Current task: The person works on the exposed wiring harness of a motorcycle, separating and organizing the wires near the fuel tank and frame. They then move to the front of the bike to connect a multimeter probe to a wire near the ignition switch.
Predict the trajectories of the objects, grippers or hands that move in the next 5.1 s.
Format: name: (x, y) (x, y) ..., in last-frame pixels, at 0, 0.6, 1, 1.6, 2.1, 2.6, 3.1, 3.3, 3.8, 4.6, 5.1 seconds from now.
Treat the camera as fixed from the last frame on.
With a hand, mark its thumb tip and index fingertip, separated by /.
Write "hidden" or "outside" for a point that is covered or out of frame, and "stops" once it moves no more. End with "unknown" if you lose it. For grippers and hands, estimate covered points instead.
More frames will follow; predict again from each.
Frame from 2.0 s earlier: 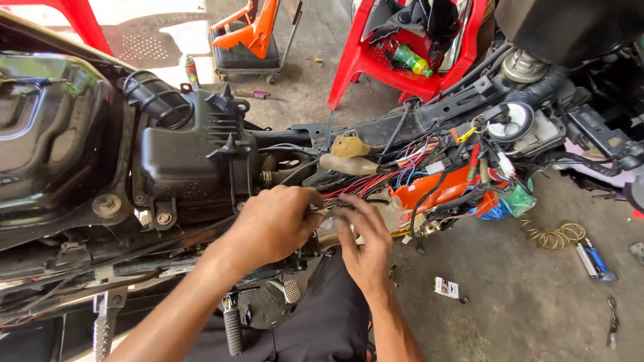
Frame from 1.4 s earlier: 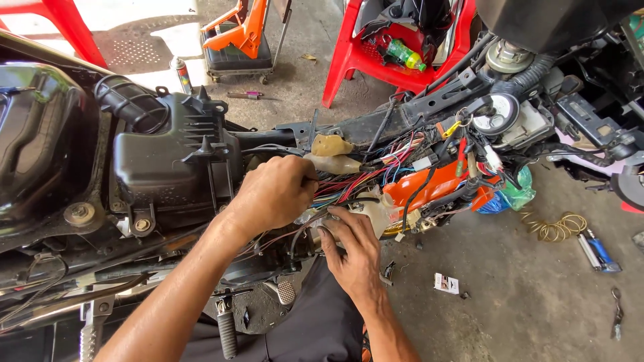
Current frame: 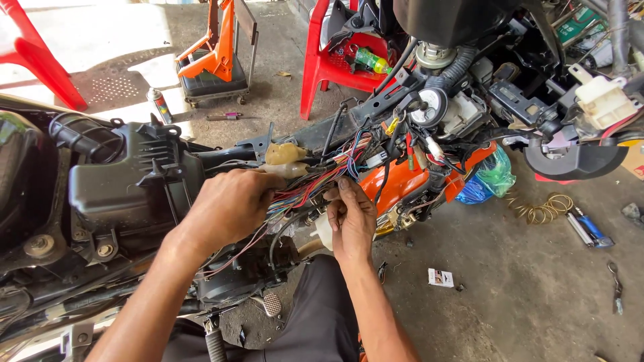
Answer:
multicolored wiring harness: (307, 187) (312, 188) (315, 186) (317, 185) (329, 182) (333, 175) (336, 176) (337, 176) (333, 176) (343, 162) (337, 170)
left hand: (271, 194)/(277, 195) (308, 200)/(314, 195) (321, 206)/(320, 203) (313, 200)/(309, 204) (310, 209)/(311, 216) (329, 188)/(316, 202) (306, 206)/(317, 199) (307, 207)/(321, 195) (301, 205)/(307, 204) (359, 133)/(365, 141) (369, 147)/(361, 149)
right hand: (342, 185)/(337, 177) (330, 190)/(326, 189) (332, 196)/(323, 197) (333, 193)/(323, 211) (371, 146)/(374, 157) (377, 151)/(386, 151) (384, 146)/(393, 164) (386, 147)/(392, 154) (383, 144)/(389, 151) (389, 142)/(384, 150) (386, 144)/(382, 153)

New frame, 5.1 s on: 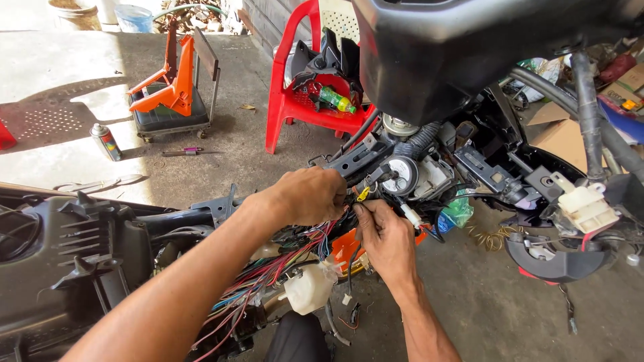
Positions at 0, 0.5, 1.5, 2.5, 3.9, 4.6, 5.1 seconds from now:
multicolored wiring harness: (307, 237) (306, 236) (305, 240) (316, 227) (306, 225) (307, 227) (308, 231)
left hand: (341, 211)/(333, 213) (351, 216)/(337, 213) (337, 206)/(333, 202) (331, 205)/(330, 191) (310, 233)/(308, 222) (298, 238)/(298, 232) (296, 244)/(295, 248)

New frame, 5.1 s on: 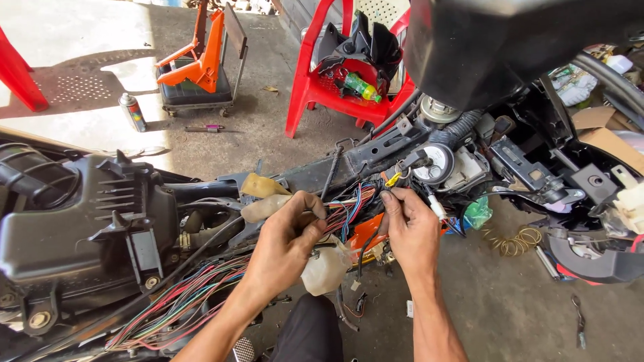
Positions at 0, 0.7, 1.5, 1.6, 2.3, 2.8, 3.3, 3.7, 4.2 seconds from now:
multicolored wiring harness: (332, 211) (324, 212) (324, 217) (325, 218) (328, 215) (321, 215) (319, 218) stops
left hand: (320, 223)/(319, 226) (313, 230)/(330, 216) (309, 232)/(315, 227) (312, 236)/(316, 231) (323, 238)/(320, 238) (305, 214)/(319, 210) (304, 217)/(317, 214) (310, 223)/(321, 226) (309, 225)/(296, 232)
right hand: (385, 197)/(381, 201) (345, 229)/(372, 219) (361, 225)/(355, 214) (357, 227)/(354, 210) (329, 222)/(326, 237) (350, 230)/(340, 246) (329, 245)/(320, 245) (338, 234)/(340, 251) (331, 231)/(331, 240)

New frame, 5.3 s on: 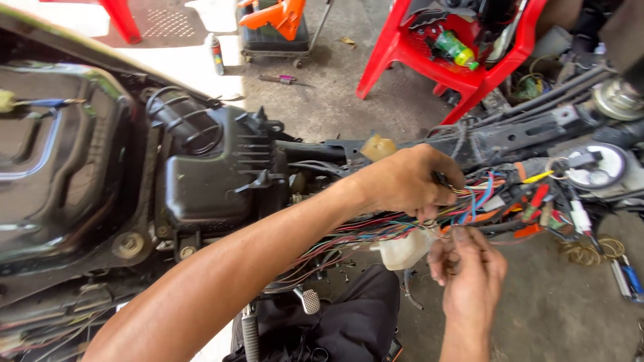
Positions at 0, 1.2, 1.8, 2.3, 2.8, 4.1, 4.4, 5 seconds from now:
multicolored wiring harness: (443, 206) (447, 208) (453, 206) (454, 204) (449, 207) (452, 208) (445, 207) (467, 196)
left hand: (449, 197)/(457, 197) (433, 203)/(464, 196) (432, 207)/(464, 202) (436, 206)/(466, 198) (435, 212)/(462, 209) (442, 225)/(456, 202) (439, 214)/(429, 215) (485, 206)/(485, 200)
right hand: (457, 232)/(446, 246) (441, 241)/(430, 261) (472, 222)/(441, 249) (456, 221)/(433, 251) (460, 225)/(434, 253) (521, 197)/(515, 210) (513, 203)/(520, 201) (513, 211)/(498, 194)

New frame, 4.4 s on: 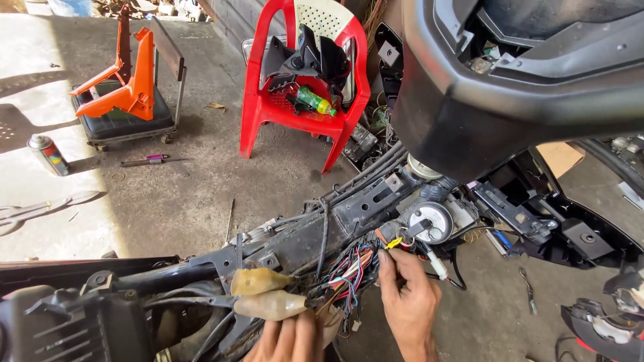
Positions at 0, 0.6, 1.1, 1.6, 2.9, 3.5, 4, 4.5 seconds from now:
multicolored wiring harness: (324, 290) (339, 273) (342, 273) (346, 268) (329, 289) (332, 290) (334, 289) (346, 290)
left hand: (317, 307)/(310, 309) (352, 288)/(351, 279) (347, 287)/(357, 260) (357, 278)/(360, 248) (391, 255)/(368, 245) (365, 250)/(365, 224) (372, 242)/(361, 225) (374, 247)/(366, 231)
right hand: (381, 259)/(386, 254) (383, 267)/(366, 256) (379, 266)/(371, 261) (384, 261)/(390, 249) (391, 290)/(384, 265) (406, 274)/(395, 253) (400, 282)/(393, 245) (372, 300)/(382, 249)

